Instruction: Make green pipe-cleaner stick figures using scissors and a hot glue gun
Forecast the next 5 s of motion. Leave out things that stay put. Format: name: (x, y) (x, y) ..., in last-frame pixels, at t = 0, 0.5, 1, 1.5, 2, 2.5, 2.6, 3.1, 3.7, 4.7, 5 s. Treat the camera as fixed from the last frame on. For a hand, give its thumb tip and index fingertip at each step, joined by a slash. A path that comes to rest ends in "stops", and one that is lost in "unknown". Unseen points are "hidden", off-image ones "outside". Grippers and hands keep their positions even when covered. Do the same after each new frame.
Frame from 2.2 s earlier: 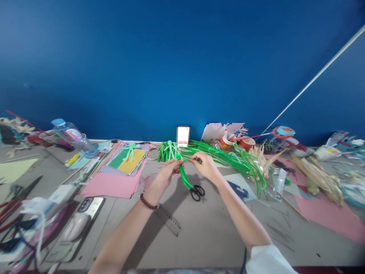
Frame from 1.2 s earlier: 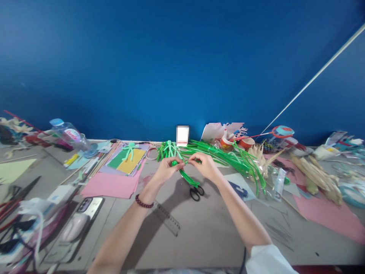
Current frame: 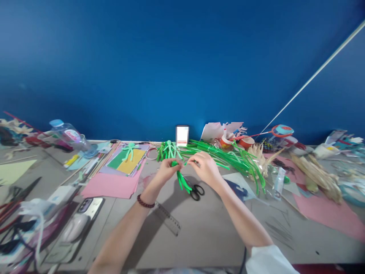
green pipe-cleaner stick figure: (179, 174) (179, 175) (179, 171) (179, 176) (180, 174) (183, 173) (182, 173) (178, 167) (173, 169) (185, 186) (188, 189)
left hand: (184, 166)/(183, 168) (184, 165)/(181, 169) (182, 161)/(180, 165) (187, 168)/(184, 171) (183, 164)/(181, 168) (186, 164)/(186, 166) (185, 163)/(185, 165) (176, 155)/(175, 163) (169, 163)/(169, 160) (181, 175)/(180, 179) (185, 178)/(184, 182)
right hand: (188, 162)/(188, 165) (190, 160)/(190, 164) (189, 164)/(189, 167) (192, 161)/(192, 164) (192, 160)/(192, 163) (192, 159)/(190, 160) (193, 158)/(191, 157) (197, 176)/(199, 180) (198, 192)/(199, 191) unknown

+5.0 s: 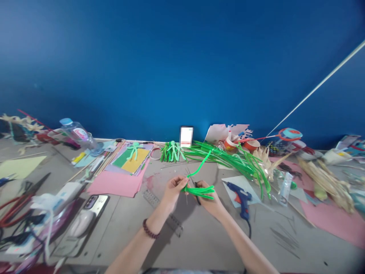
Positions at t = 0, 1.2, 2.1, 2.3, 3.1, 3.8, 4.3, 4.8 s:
green pipe-cleaner stick figure: (192, 190) (193, 192) (195, 196) (196, 198) (193, 196) (192, 197) stops
left hand: (189, 179)/(188, 184) (192, 182)/(188, 188) (195, 186)/(189, 192) stops

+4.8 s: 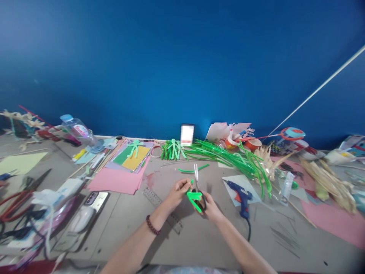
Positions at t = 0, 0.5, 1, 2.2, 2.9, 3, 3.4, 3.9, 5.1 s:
green pipe-cleaner stick figure: (192, 196) (192, 188) (192, 191) (185, 196) (185, 183) stops
left hand: (193, 183)/(191, 191) (189, 179)/(189, 176) (188, 179)/(189, 177) (188, 181)/(184, 172) (187, 178)/(186, 182) stops

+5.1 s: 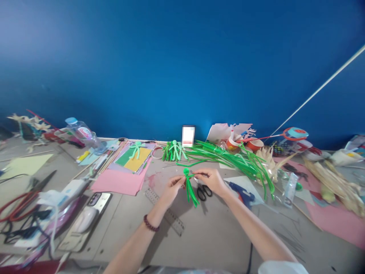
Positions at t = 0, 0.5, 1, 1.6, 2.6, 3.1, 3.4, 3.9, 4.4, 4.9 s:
green pipe-cleaner stick figure: (188, 184) (188, 184) (188, 181) (189, 174) (185, 180) (185, 180) (184, 180) (189, 177) (190, 177) (189, 184)
short green pipe-cleaner piece: (191, 165) (191, 165) (191, 165) (191, 165) (190, 165) (193, 158) (201, 159) (199, 166) (198, 167) (195, 171)
left hand: (187, 178)/(188, 184) (187, 178)/(189, 183) (186, 177)/(189, 178) (189, 178)/(192, 179) (185, 176)/(191, 179) (184, 177)/(190, 179) (184, 175)/(189, 177) (190, 182)/(188, 183) (191, 182)/(189, 191) (191, 183)/(192, 191)
right hand: (195, 175)/(192, 174) (197, 173)/(195, 172) (196, 174)/(195, 176) (194, 176)/(191, 170) (191, 166)/(189, 165) (194, 161)/(191, 160) (201, 161)/(199, 162) (204, 164)/(200, 166) (204, 162)/(198, 166) (204, 164)/(196, 168)

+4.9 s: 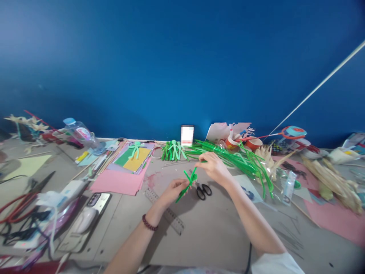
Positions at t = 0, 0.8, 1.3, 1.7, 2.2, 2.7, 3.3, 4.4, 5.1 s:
green pipe-cleaner stick figure: (188, 183) (191, 181) (188, 176) (182, 172) (184, 172) (179, 171) (181, 176) (177, 178) (179, 174)
short green pipe-cleaner piece: (194, 170) (194, 171) (194, 172) (188, 179) (189, 174) (186, 176) (187, 175) (185, 177) (189, 172)
left hand: (190, 182)/(192, 190) (193, 186)/(193, 191) (187, 179)/(190, 186) (182, 176)/(184, 181) (183, 176)/(186, 182) (178, 175)/(180, 180) (183, 178)/(185, 180) (176, 171)/(176, 174) (182, 174)/(179, 174)
right hand: (203, 163)/(195, 167) (201, 164)/(194, 169) (194, 171)/(189, 175) (191, 180)/(187, 187) (187, 174)/(184, 173) (182, 176)/(180, 177) (183, 173)/(184, 175) (181, 178)/(181, 179) (188, 171)/(184, 172)

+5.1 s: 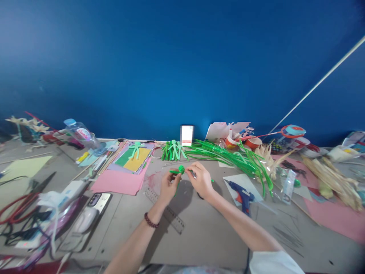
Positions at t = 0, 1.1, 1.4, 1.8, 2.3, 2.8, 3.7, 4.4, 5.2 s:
green pipe-cleaner stick figure: (179, 174) (177, 177) (176, 175) (177, 176) (178, 177) (181, 180) (177, 176) (183, 181) (177, 177)
short green pipe-cleaner piece: (189, 171) (185, 178) (185, 178) (186, 176) (185, 176) (189, 172) (186, 179) (190, 173) (184, 174)
left hand: (181, 174)/(179, 173) (178, 173)/(177, 175) (176, 172)/(176, 173) (179, 172)/(178, 173) (179, 172)/(176, 171) (184, 178)/(182, 177) (179, 173)/(177, 172) (186, 180)/(185, 179) (178, 172)/(179, 173)
right hand: (188, 170)/(184, 171) (181, 177)/(181, 182) (181, 178)/(179, 180) (183, 175)/(181, 178) (185, 176)/(182, 175) (188, 170)/(187, 171) (181, 179)/(183, 187) (191, 170)/(188, 173) (185, 177)/(186, 185)

